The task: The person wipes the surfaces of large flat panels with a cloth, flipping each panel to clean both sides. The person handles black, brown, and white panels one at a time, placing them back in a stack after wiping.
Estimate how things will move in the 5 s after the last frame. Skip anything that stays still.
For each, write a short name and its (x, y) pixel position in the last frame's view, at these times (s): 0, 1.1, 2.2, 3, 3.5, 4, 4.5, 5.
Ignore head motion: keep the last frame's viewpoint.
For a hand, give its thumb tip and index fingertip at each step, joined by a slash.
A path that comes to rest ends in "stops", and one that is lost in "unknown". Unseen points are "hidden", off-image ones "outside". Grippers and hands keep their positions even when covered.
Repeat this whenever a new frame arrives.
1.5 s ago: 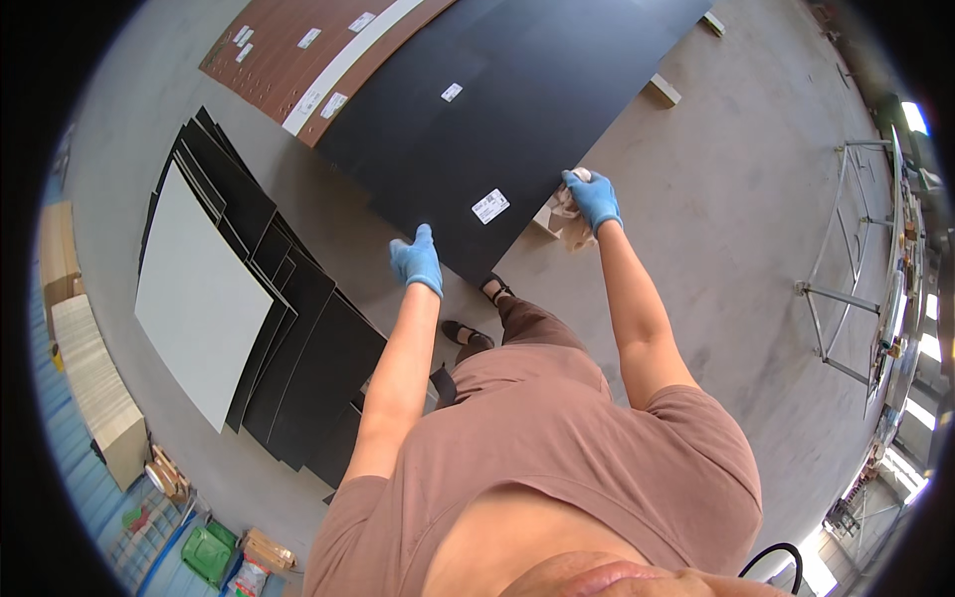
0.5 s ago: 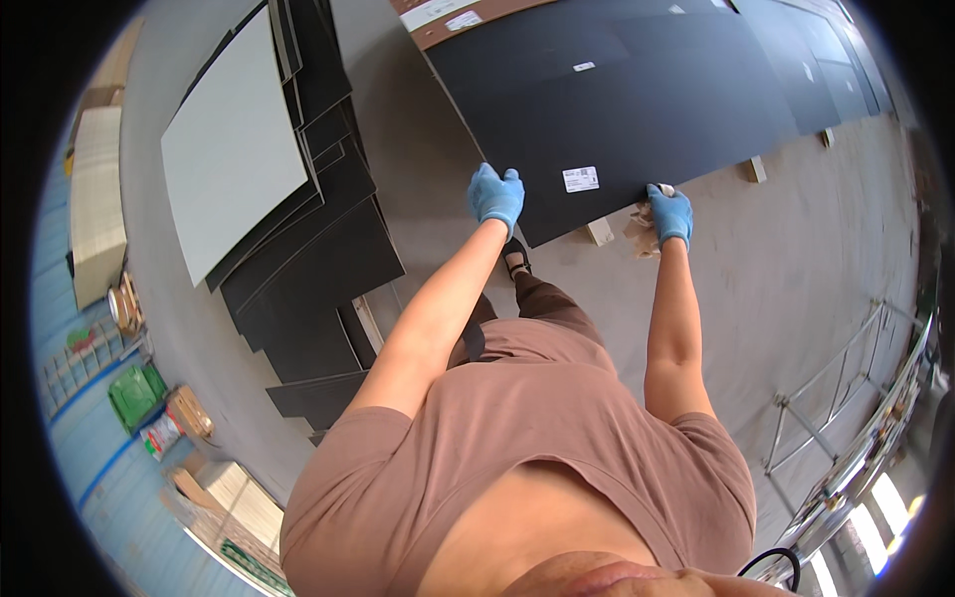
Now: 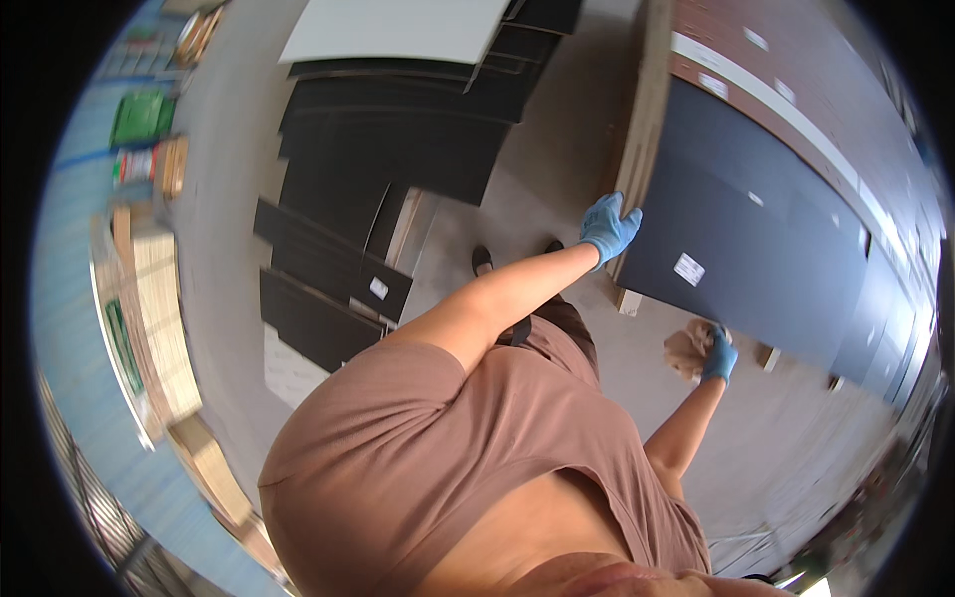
beige cleaning cloth: (688, 348) (435, 288) (239, 355) (450, 277) (586, 325) (611, 326) (607, 311) (609, 308)
long narrow black and brown panel: (328, 261) (294, 277) (212, 315) (275, 198) (743, 161) (792, 190) (790, 182) (774, 173)
left hand: (633, 213)/(615, 199) (398, 302)/(398, 311) (257, 301)/(269, 284) (267, 192)/(307, 182) (700, 102)/(656, 82) (768, 141)/(736, 115) (746, 134)/(754, 117) (677, 118)/(642, 80)
right hand: (715, 324)/(712, 324) (418, 279)/(428, 267) (267, 385)/(239, 369) (463, 242)/(461, 235) (594, 313)/(587, 310) (620, 318)/(615, 312) (616, 302)/(609, 294) (618, 298)/(611, 293)

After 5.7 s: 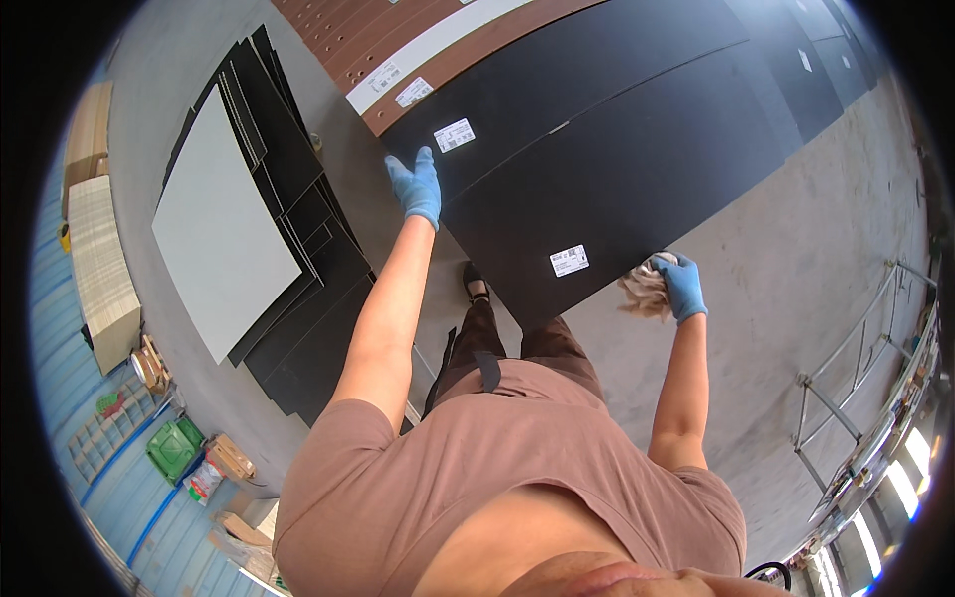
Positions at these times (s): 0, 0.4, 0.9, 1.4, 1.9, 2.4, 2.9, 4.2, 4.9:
beige cleaning cloth: (646, 288) (662, 156) (480, 113) (369, 268) (675, 272) (647, 251) (653, 258) (453, 471) (461, 469)
left hand: (426, 147)/(386, 157) (479, 202)/(419, 183) (489, 204)/(432, 177) (484, 205)/(429, 181) (479, 196)/(422, 171) (471, 191)/(415, 167) (484, 214)/(440, 214) (470, 464)/(485, 485) (480, 466)/(494, 465)
right hand: (657, 260)/(653, 259) (700, 112)/(697, 104) (420, 153)/(410, 136) (374, 279)/(354, 239) (687, 243)/(687, 231) (657, 227)/(659, 218) (664, 226)/(669, 212) (439, 470)/(439, 455) (450, 469)/(449, 457)

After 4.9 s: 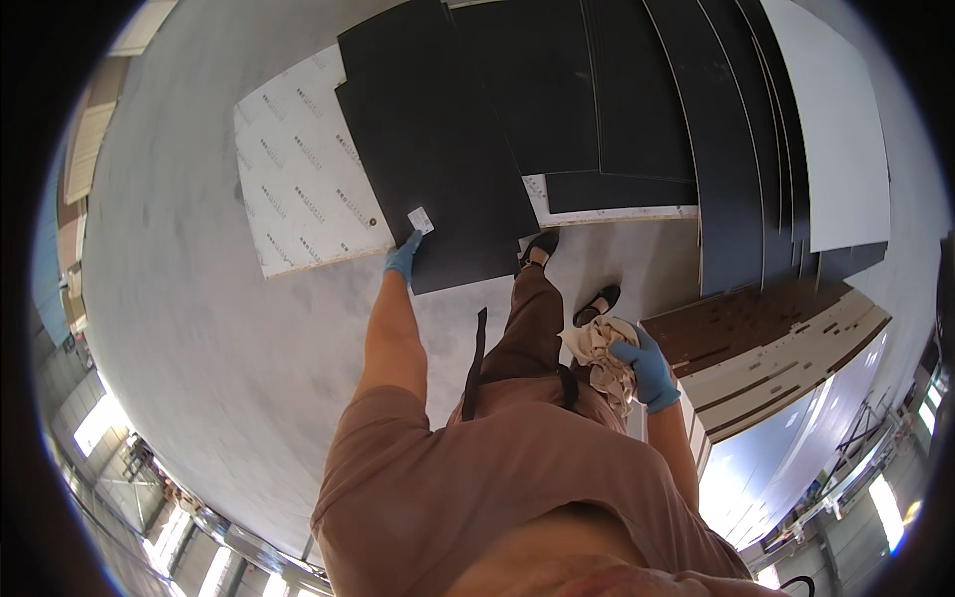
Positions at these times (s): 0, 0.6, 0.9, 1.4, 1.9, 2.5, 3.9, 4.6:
beige cleaning cloth: (603, 355) (592, 375) (612, 391) (666, 463) (649, 497) (695, 545) (765, 464) (645, 525)
wide black and brown panel: (425, 142) (411, 148) (467, 153) (718, 437) (705, 454) (684, 442) (656, 518) (702, 504)
left hand: (419, 235)/(400, 242) (408, 237)/(392, 241) (447, 281)/(424, 290) (596, 452)/(597, 455) (624, 453)/(648, 395) (610, 459)/(647, 411) (569, 541)/(625, 479) (710, 517)/(716, 465)
right hand: (615, 348)/(604, 324) (601, 372)/(592, 346) (621, 387)/(619, 356) (713, 456)/(703, 431) (687, 489)/(685, 489) (699, 549)/(717, 529) (787, 485)/(789, 478) (615, 523)/(650, 526)

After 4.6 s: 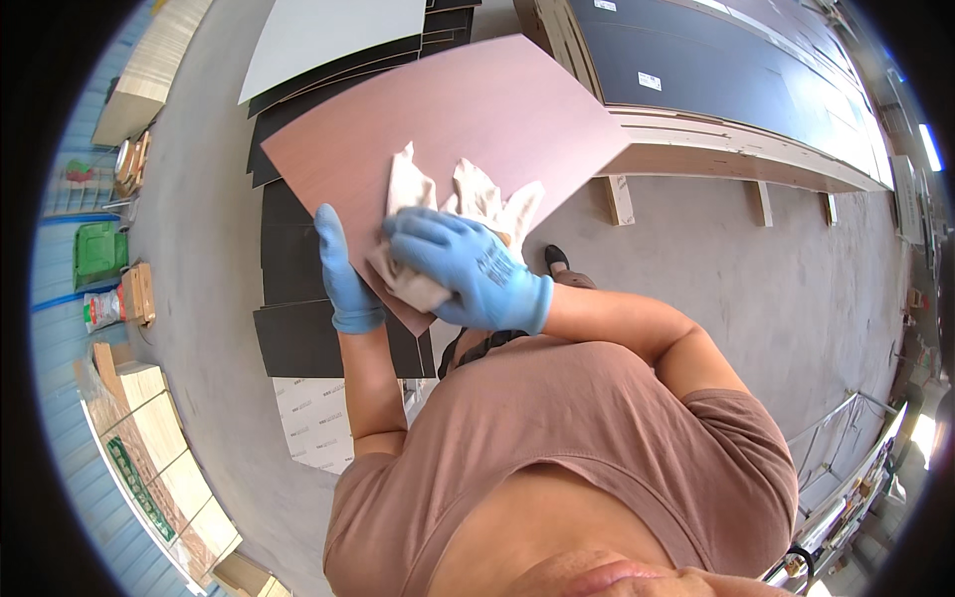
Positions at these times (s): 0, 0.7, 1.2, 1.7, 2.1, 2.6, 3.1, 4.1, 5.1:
beige cleaning cloth: (448, 231) (709, 207) (799, 224) (814, 213) (873, 187) (809, 179) (833, 223) (839, 182) (827, 175)
wide black and brown panel: (455, 157) (661, 111) (781, 138) (783, 127) (771, 106) (781, 94) (847, 128) (834, 134) (812, 125)
left hand: (319, 210)/(374, 176) (585, 63)/(600, 61) (754, 80)/(753, 83) (736, 40)/(738, 52) (758, 74)/(757, 80) (769, 54)/(765, 62) (844, 132)/(845, 124) (822, 132)/(835, 135) (796, 125)/(802, 122)
right hand: (424, 271)/(403, 237) (735, 190)/(726, 180) (836, 209)/(818, 189) (825, 198)/(819, 190) (878, 170)/(871, 173) (805, 198)/(816, 194) (848, 222)/(841, 216) (848, 171)/(845, 169) (826, 163)/(824, 170)

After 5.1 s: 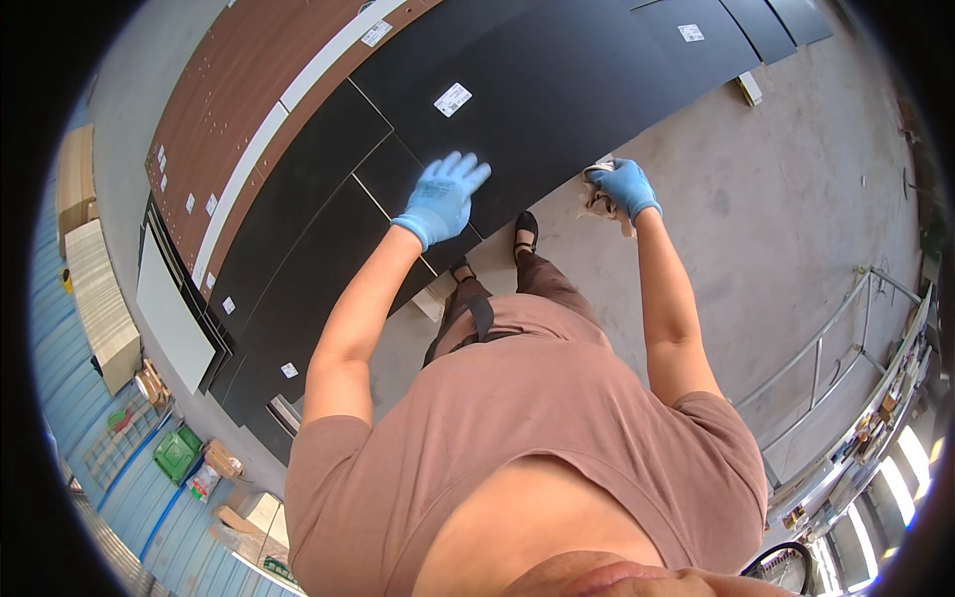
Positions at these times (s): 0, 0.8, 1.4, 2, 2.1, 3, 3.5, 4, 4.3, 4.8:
beige cleaning cloth: (603, 194) (587, 179) (593, 187) (402, 333) (377, 365) (365, 122) (297, 157) (251, 271) (318, 171) (250, 279)
wide black and brown panel: (530, 119) (530, 89) (534, 95) (524, 97) stops
left hand: (465, 196)/(484, 163) (490, 188)/(470, 135) (492, 188)/(468, 136) (383, 341)/(393, 305) (353, 371)/(369, 339) (256, 308)/(233, 305) unknown
right hand: (591, 174)/(599, 179) (588, 161)/(599, 166) (591, 166)/(591, 171) (378, 295)/(373, 296) (348, 336)/(349, 325) (353, 107)/(365, 81) (298, 166)/(293, 146) (262, 276)/(249, 274) (312, 176)/(308, 162) (253, 274)/(241, 266)

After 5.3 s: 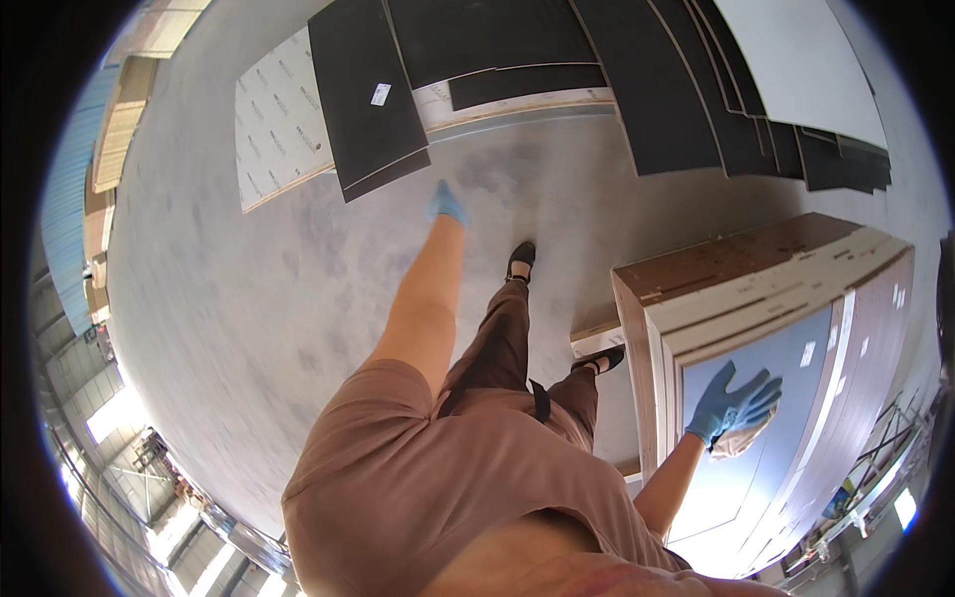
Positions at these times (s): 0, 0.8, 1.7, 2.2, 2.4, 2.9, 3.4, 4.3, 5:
beige cleaning cloth: (742, 428) (742, 428) (742, 428) (742, 428) (742, 428) (742, 428) (742, 428) (735, 438) (731, 515)
small black labelled panel: (366, 93) (389, 114) (384, 115) (316, 93) (311, 75) (538, 31) (734, 150) (757, 340) (776, 431)
smudged black labelled panel: (391, 173) (436, 111) (468, 80) (539, 84) (600, 103) (694, 149) (761, 315) (773, 394) (773, 394)
left hand: (442, 172)/(447, 188) (425, 213)/(432, 211) (371, 207)/(381, 204) (269, 191)/(273, 173) (266, 182)/(266, 158) (412, 115)/(418, 84) (581, 217)/(623, 194) (683, 449)/(703, 415) (725, 468)/(744, 450)
right hand: (736, 362)/(770, 364) (456, 144)/(455, 151) (523, 140)/(526, 146) (604, 184)/(600, 203) (655, 206)/(646, 214) (704, 257)/(684, 264) (725, 412)/(711, 398) (729, 436)/(739, 432) (740, 527)/(748, 504)

